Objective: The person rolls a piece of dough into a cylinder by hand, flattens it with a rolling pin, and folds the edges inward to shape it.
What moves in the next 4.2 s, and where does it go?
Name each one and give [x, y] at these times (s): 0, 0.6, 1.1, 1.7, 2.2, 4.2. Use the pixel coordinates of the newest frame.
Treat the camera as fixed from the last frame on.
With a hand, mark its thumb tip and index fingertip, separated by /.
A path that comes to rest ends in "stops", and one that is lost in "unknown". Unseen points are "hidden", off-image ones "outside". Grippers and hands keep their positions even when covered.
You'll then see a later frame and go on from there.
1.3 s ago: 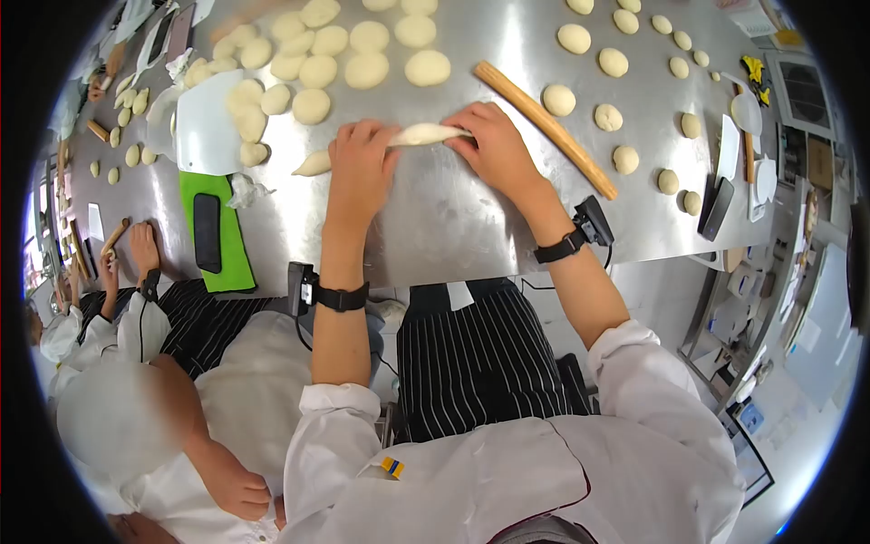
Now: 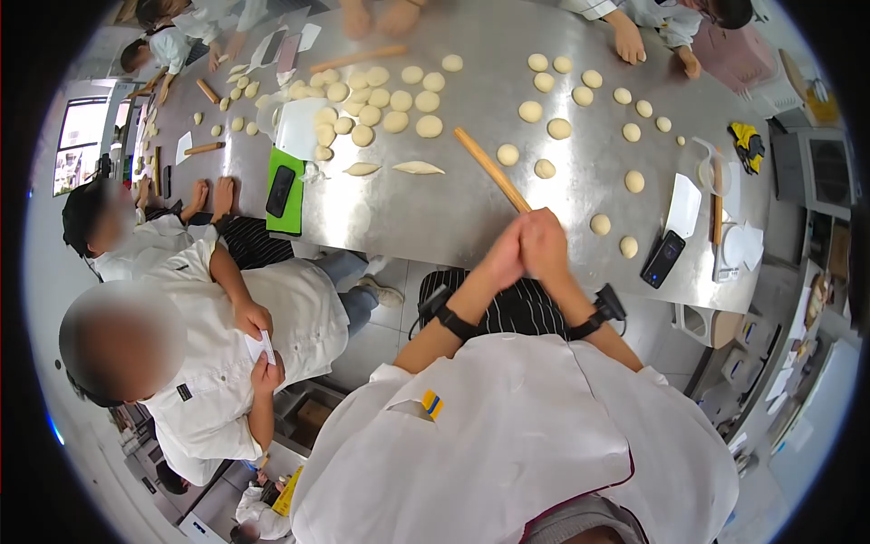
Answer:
long tapered dough roll: [419, 169] [409, 169] [400, 166] [404, 167] [399, 168] [420, 170]
wooden rolling pin: [495, 173] [495, 173] [495, 173] [495, 173] [495, 173] [521, 206]
round dough ball: hidden [427, 230] [404, 233] [399, 224] [400, 220] [472, 241]
left hand: [514, 212]/[534, 213] [436, 224]/[437, 225] [413, 225]/[416, 227] [408, 216]/[412, 216] [408, 213]/[409, 212] [469, 232]/[484, 215]
right hand: [526, 219]/[526, 215] [419, 173]/[418, 152] [405, 173]/[399, 158] [419, 176]/[412, 163] [405, 179]/[399, 161] [520, 242]/[534, 232]

